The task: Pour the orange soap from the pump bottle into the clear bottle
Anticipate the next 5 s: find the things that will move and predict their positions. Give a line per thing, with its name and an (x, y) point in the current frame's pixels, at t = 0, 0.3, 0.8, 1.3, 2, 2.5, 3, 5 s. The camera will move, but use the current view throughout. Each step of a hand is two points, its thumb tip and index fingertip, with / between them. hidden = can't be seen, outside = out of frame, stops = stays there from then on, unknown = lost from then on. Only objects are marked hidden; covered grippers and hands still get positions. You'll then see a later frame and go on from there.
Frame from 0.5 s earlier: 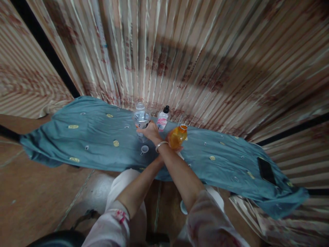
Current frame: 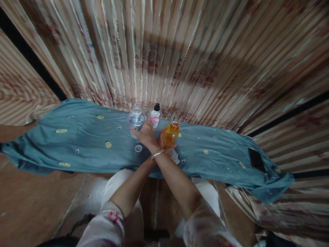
orange soap bottle: hidden hidden (168, 136) (167, 137) (166, 139) (167, 138) (173, 140) (172, 140)
white tissue: (174, 156) (174, 156) hidden hidden (172, 160) (179, 154) (183, 138) (178, 153)

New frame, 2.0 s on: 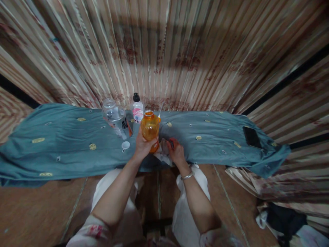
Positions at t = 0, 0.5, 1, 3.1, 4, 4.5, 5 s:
orange soap bottle: (150, 131) (151, 130) (157, 132) (155, 131) (158, 136) (157, 137) (153, 135)
white tissue: (164, 152) (169, 145) (168, 127) (168, 144) (164, 157) (165, 158) (163, 154)
left hand: (159, 137)/(149, 124) (159, 137)/(149, 122) (165, 139)/(156, 125) (164, 139)/(155, 127) (153, 139)/(152, 123) (156, 140)/(151, 124) (159, 139)/(148, 121)
right hand: (169, 142)/(169, 139) (169, 140)/(167, 137) (169, 123)/(162, 121) (167, 133)/(160, 136) (166, 140)/(157, 143) (166, 140)/(156, 145) (164, 138)/(158, 141)

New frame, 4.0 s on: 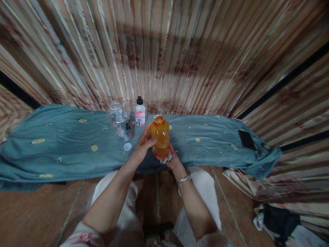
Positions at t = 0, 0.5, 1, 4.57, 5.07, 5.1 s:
orange soap bottle: (160, 137) (159, 138) (157, 136) (154, 136) stops
left hand: (157, 139)/(156, 124) (160, 140)/(155, 126) (163, 140)/(152, 123) (160, 140)/(150, 126) (158, 139)/(147, 126) (157, 139)/(146, 126)

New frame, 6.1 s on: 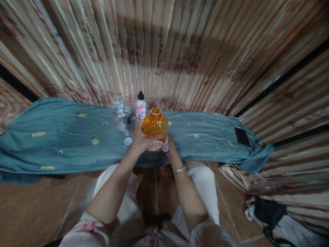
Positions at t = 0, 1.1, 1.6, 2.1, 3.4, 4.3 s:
orange soap bottle: (155, 130) (156, 128) (158, 131) hidden (173, 129) (169, 134)
white tissue: hidden (167, 148) (167, 148) (167, 149) (180, 142) (174, 156)
left hand: (162, 135)/(151, 122) (164, 133)/(153, 122) (168, 139)/(158, 124) unknown

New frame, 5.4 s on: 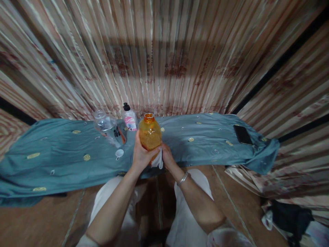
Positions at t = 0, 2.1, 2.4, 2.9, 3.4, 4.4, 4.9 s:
orange soap bottle: (151, 137) (146, 137) (145, 137) (151, 139) (153, 141) (159, 146) (152, 141)
white tissue: (158, 160) (153, 168) (161, 164) (164, 165) (164, 161) (142, 122) (137, 140)
left hand: (160, 147)/(142, 129) (157, 148)/(143, 132) (157, 149)/(144, 134) (162, 152)/(149, 132) (163, 151)/(148, 131) (166, 156)/(159, 140) (162, 150)/(149, 130)
right hand: (159, 141)/(153, 142) (151, 152)/(144, 154) (154, 145)/(146, 146) (158, 141)/(154, 143) (160, 141)/(158, 139) (152, 111)/(146, 118) (157, 133)/(157, 119)

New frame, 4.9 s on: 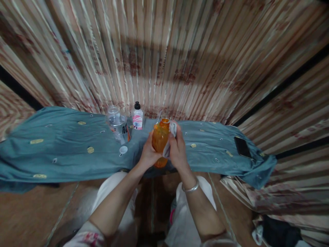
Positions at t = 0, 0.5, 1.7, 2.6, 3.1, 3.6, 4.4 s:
orange soap bottle: (161, 141) (154, 144) (139, 141) (130, 142) (143, 142) (149, 139) (152, 135)
white tissue: (171, 137) (163, 123) (156, 152) stops
orange pump head with tube: (157, 123) (157, 123) (157, 123) (157, 123) hidden hidden (214, 151)
left hand: (170, 151)/(159, 131) (166, 148)/(158, 132) (148, 148)/(134, 131) (139, 150)/(124, 133) (150, 150)/(136, 131) (156, 146)/(143, 128) (157, 146)/(146, 128)
right hand: (170, 134)/(170, 121) (153, 132)/(149, 124) (156, 147)/(157, 141) (142, 144)/(142, 138) (150, 128)/(152, 125) (154, 122)/(155, 120) (221, 159)/(219, 151)

